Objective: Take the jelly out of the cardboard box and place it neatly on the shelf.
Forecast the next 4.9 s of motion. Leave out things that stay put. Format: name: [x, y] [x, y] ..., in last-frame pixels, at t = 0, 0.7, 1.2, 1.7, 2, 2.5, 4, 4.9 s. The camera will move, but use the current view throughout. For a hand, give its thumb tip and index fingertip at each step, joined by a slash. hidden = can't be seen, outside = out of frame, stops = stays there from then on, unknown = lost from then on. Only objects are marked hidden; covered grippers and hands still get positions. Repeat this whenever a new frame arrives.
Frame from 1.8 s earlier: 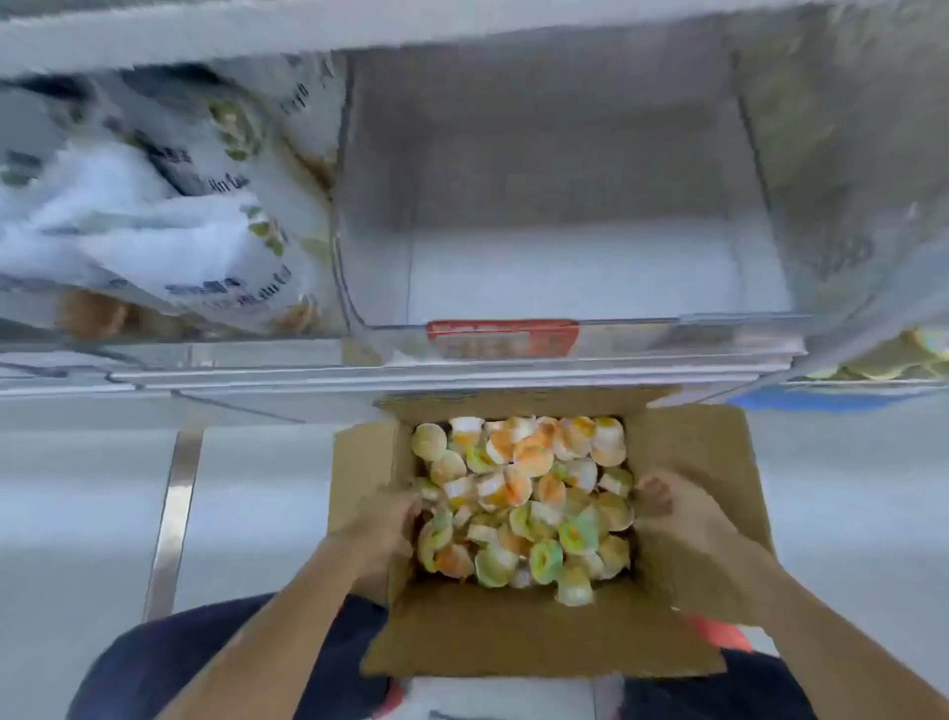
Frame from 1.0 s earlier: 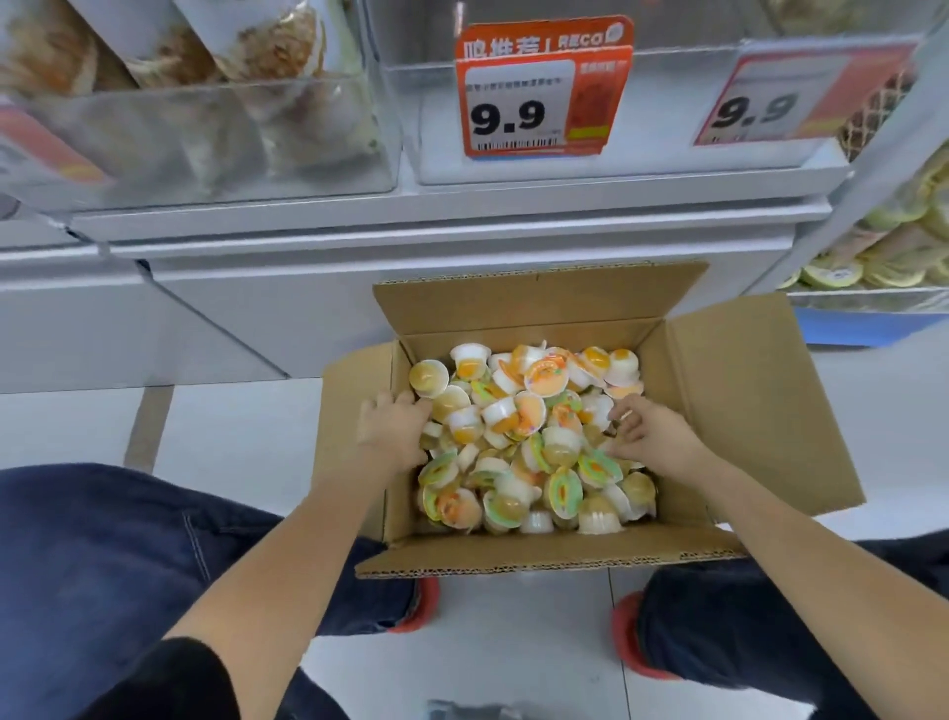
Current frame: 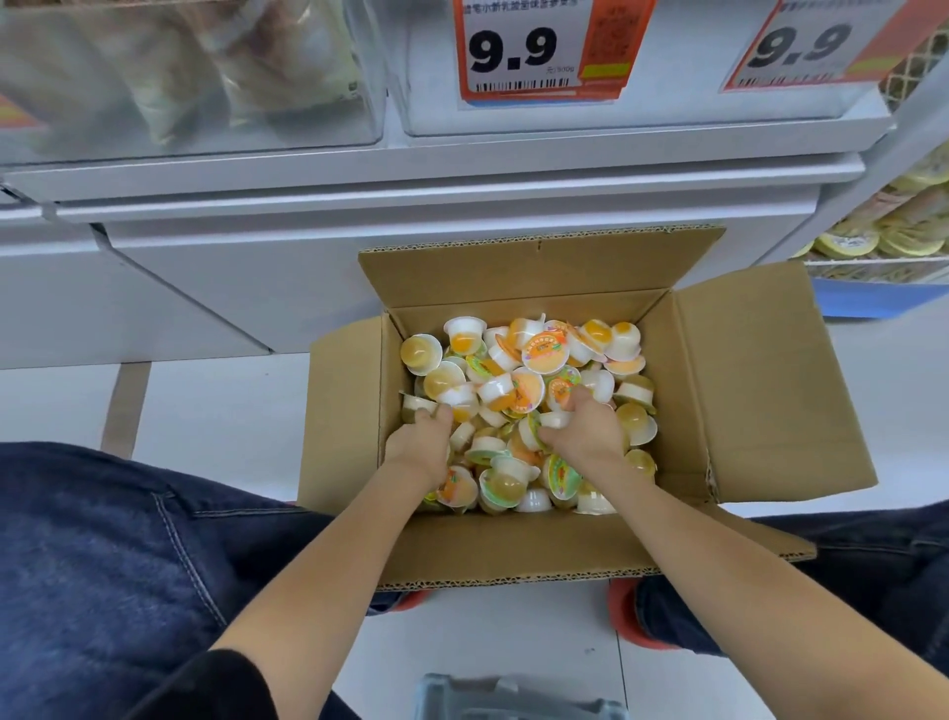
green-lidded jelly cup: hidden [513, 319] [501, 169] [543, 74] [547, 74] outside outside outside
green-lidded jelly cup: [556, 425] [606, 349] [589, 168] [647, 60] [644, 50] outside outside outside
left hand: [439, 465]/[442, 416] [528, 261]/[544, 319] [585, 121]/[610, 136] [631, 58]/[636, 74] [638, 70]/[661, 50] [497, 9]/outside [472, 13]/outside [439, 292]/[446, 280]
right hand: [539, 428]/[569, 409] [588, 395]/[614, 298] [552, 226]/[536, 87] [577, 130]/outside [580, 124]/outside outside outside [670, 226]/[683, 174]

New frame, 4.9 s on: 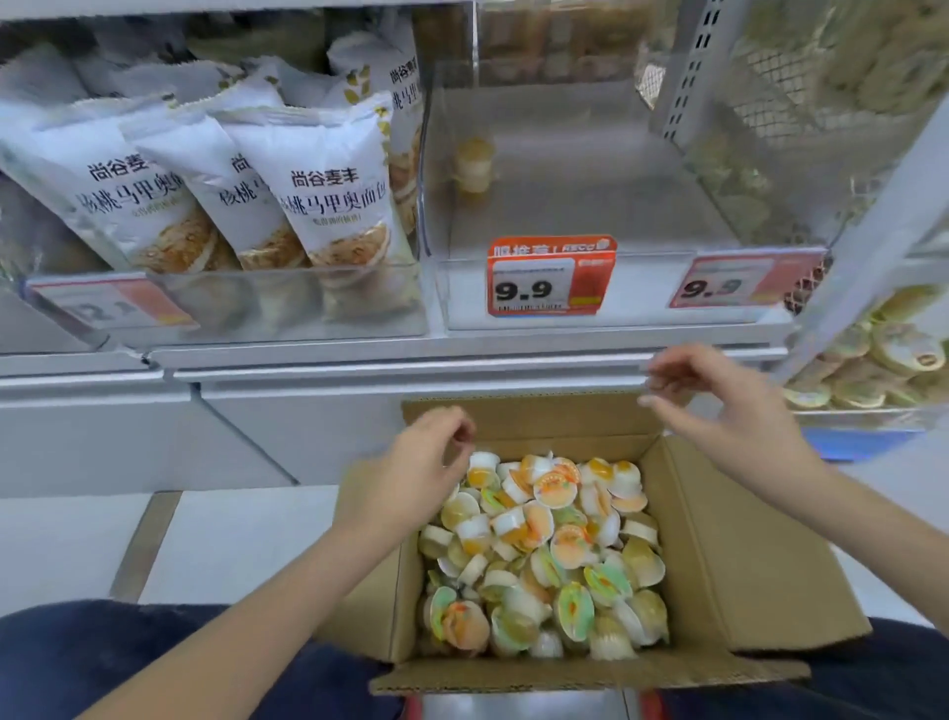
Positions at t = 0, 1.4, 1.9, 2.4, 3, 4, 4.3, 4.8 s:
green-lidded jelly cup: hidden [515, 470] [557, 373] [552, 361] [551, 381] [465, 195] stops
green-lidded jelly cup: [574, 609] [594, 486] [627, 331] [603, 324] [596, 356] [478, 174] stops
left hand: [467, 442]/[473, 433] [521, 474]/[534, 437] [592, 407]/[565, 356] [603, 378]/[568, 307] [595, 415]/[576, 329] [457, 305]/[476, 232] [460, 300]/[480, 233] [464, 286]/[483, 236]
right hand: [640, 402]/[643, 370] [586, 467]/[579, 455] [627, 340]/[622, 310] [591, 365]/[578, 298] [565, 402]/[561, 322] [458, 214]/[470, 183] [457, 220]/[470, 177] [456, 209]/[478, 168]

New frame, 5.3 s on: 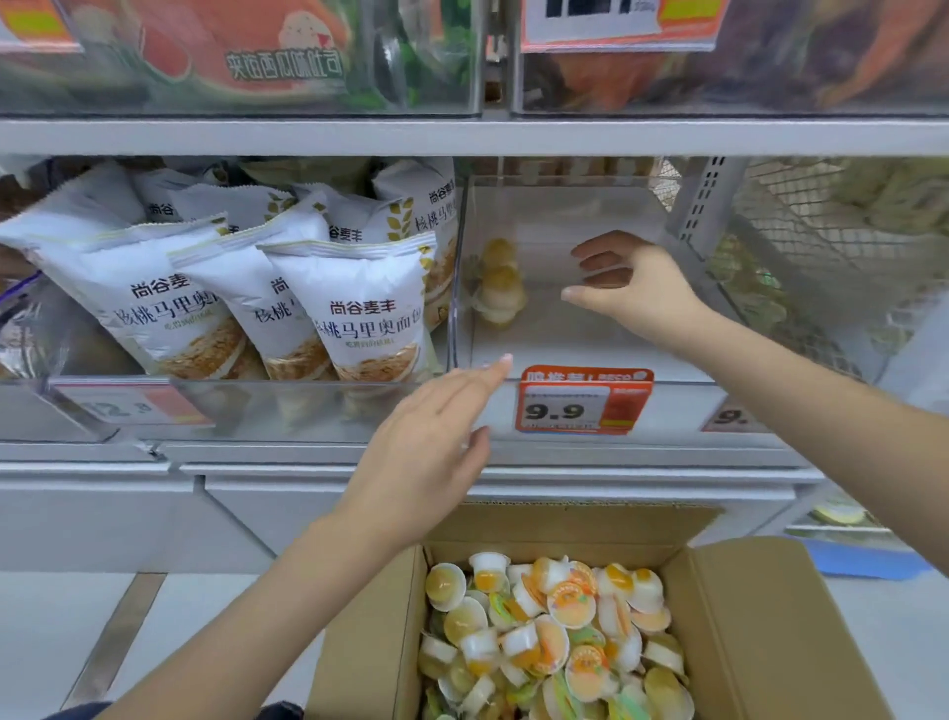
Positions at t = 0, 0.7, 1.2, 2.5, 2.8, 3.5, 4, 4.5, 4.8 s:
green-lidded jelly cup: hidden hidden hidden [590, 522] [585, 517] [589, 531] [623, 459] [509, 334] [493, 342]
green-lidded jelly cup: outside outside [628, 716] [680, 546] [663, 530] [658, 535] [707, 467] [524, 311] [503, 319]
left hand: [484, 426]/[505, 357] [449, 712]/[472, 691] [567, 715]/[544, 679] [629, 557]/[608, 500] [605, 516]/[602, 482] [615, 532]/[618, 508] [564, 422]/[567, 441] [495, 389]/[485, 377] [495, 377]/[485, 378]
right hand: [558, 293]/[574, 261] [621, 704]/[615, 668] outside/[616, 677] [624, 558]/[612, 473] [614, 563]/[597, 464] [590, 580]/[586, 469] [619, 507]/[631, 403] [504, 353]/[505, 311] [497, 364]/[489, 310]

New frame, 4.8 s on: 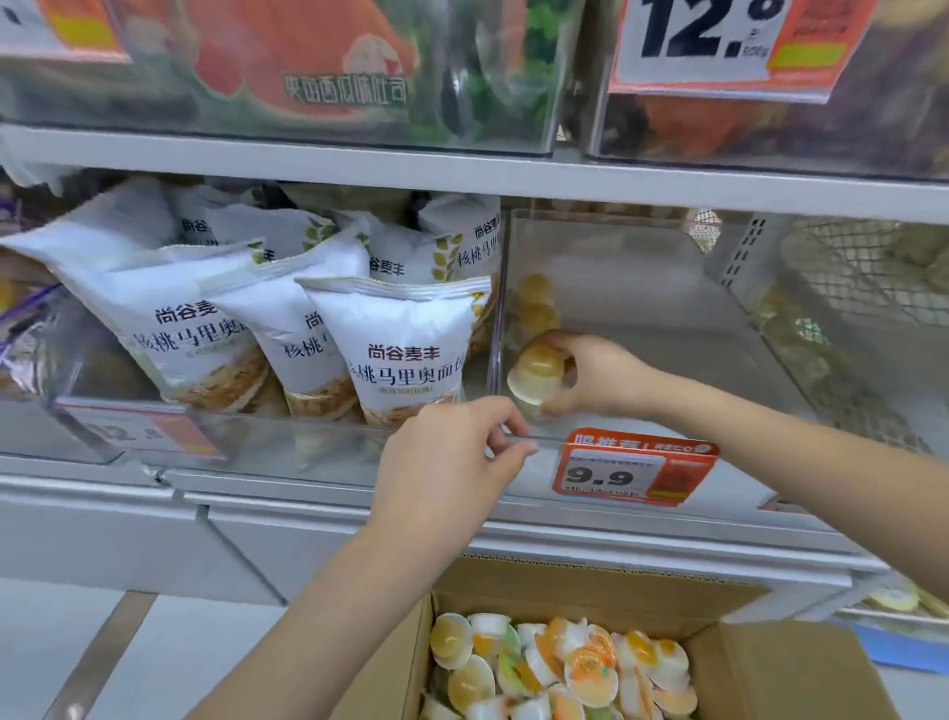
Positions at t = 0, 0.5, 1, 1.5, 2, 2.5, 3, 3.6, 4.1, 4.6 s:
green-lidded jelly cup: hidden hidden hidden hidden outside outside [609, 612] [670, 540] [671, 591] [672, 599]
green-lidded jelly cup: hidden hidden hidden outside outside outside [701, 639] [769, 548] [793, 621] [768, 605]
left hand: [538, 435]/[527, 434] [539, 435]/[530, 433] [531, 466]/[537, 451] outside/[537, 711] outside outside [611, 664]/[620, 605] [778, 622]/[725, 511] [747, 622]/[741, 574] [752, 636]/[740, 582]
right hand: [531, 411]/[524, 350] [522, 407]/[525, 342] [668, 380]/[686, 309] outside outside outside [704, 671]/[692, 597] [771, 591]/[740, 489] [748, 707]/[695, 514] [740, 682]/[687, 530]

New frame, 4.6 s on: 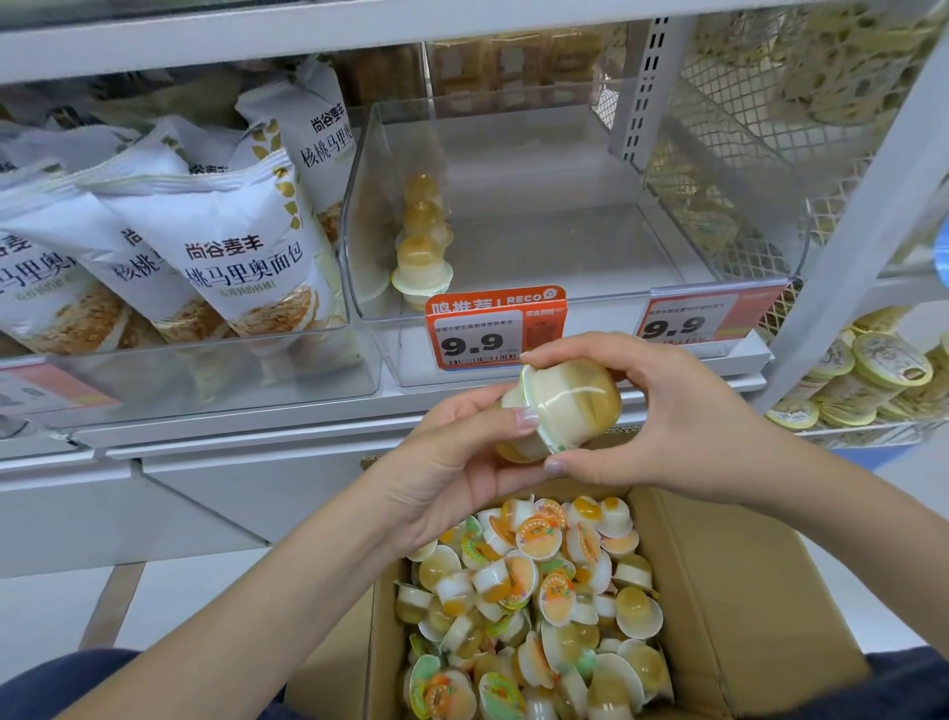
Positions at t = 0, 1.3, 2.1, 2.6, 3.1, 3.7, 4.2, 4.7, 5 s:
green-lidded jelly cup: [523, 426] [428, 334] [416, 341] stops
green-lidded jelly cup: [577, 401] [423, 302] [413, 311] stops
green-lidded jelly cup: hidden hidden hidden hidden hidden hidden hidden [614, 599] [584, 608]
left hand: [557, 425]/[577, 398] [404, 353]/[400, 347] [408, 394]/[407, 367] [445, 589]/[469, 564] [524, 582]/[479, 575] [464, 612]/[430, 584] [417, 632]/[411, 593] [423, 607]/[422, 580] [429, 625]/[422, 580]
right hand: [550, 465]/[517, 359] [429, 326]/[389, 295] [535, 254]/[516, 194] [636, 605]/[623, 569] [629, 604]/[620, 575] [654, 636]/[612, 583] [634, 614]/[602, 592] [609, 623]/[615, 582] [584, 629]/[586, 590]

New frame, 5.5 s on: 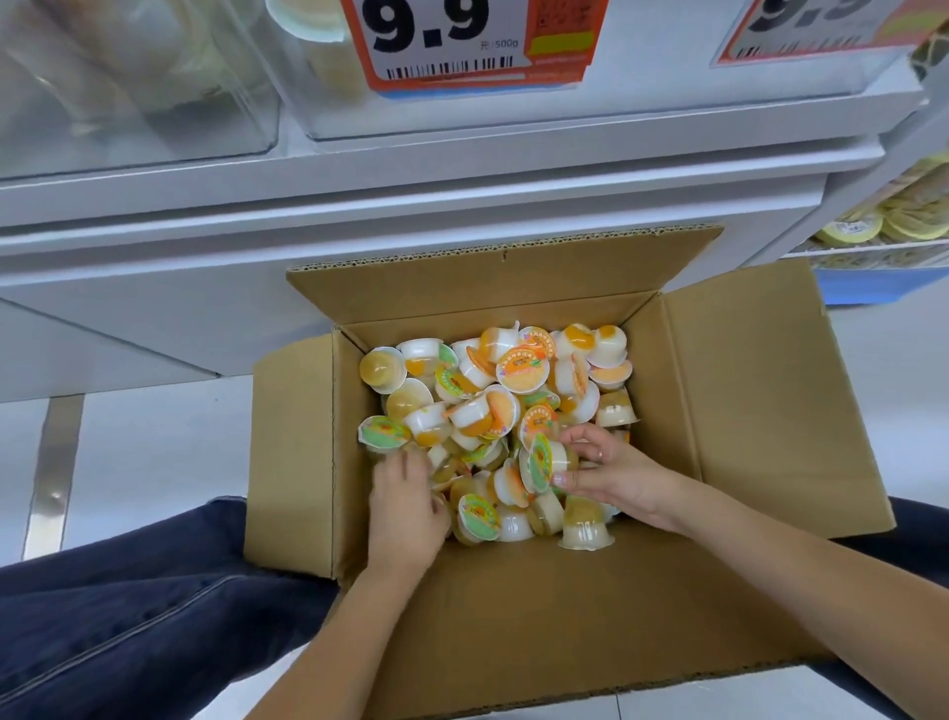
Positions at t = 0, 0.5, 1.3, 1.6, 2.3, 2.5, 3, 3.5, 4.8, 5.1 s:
green-lidded jelly cup: [477, 517] [488, 501] [475, 253] [455, 272] hidden outside outside outside outside hidden
green-lidded jelly cup: [546, 463] [556, 460] [616, 233] [588, 266] hidden outside outside outside outside hidden
left hand: [425, 498]/[424, 461] [500, 527]/[479, 480] [535, 265]/[550, 197] [563, 335]/[579, 228] [424, 155]/[393, 55] [378, 86]/[345, 60] [346, 57]/[356, 76] [358, 52]/[366, 82] [453, 419]/[461, 380] [421, 509]/[434, 482]
right hand: [550, 481]/[552, 448] [559, 484]/[558, 443] [564, 352]/[534, 135] [527, 364]/[482, 134] unknown

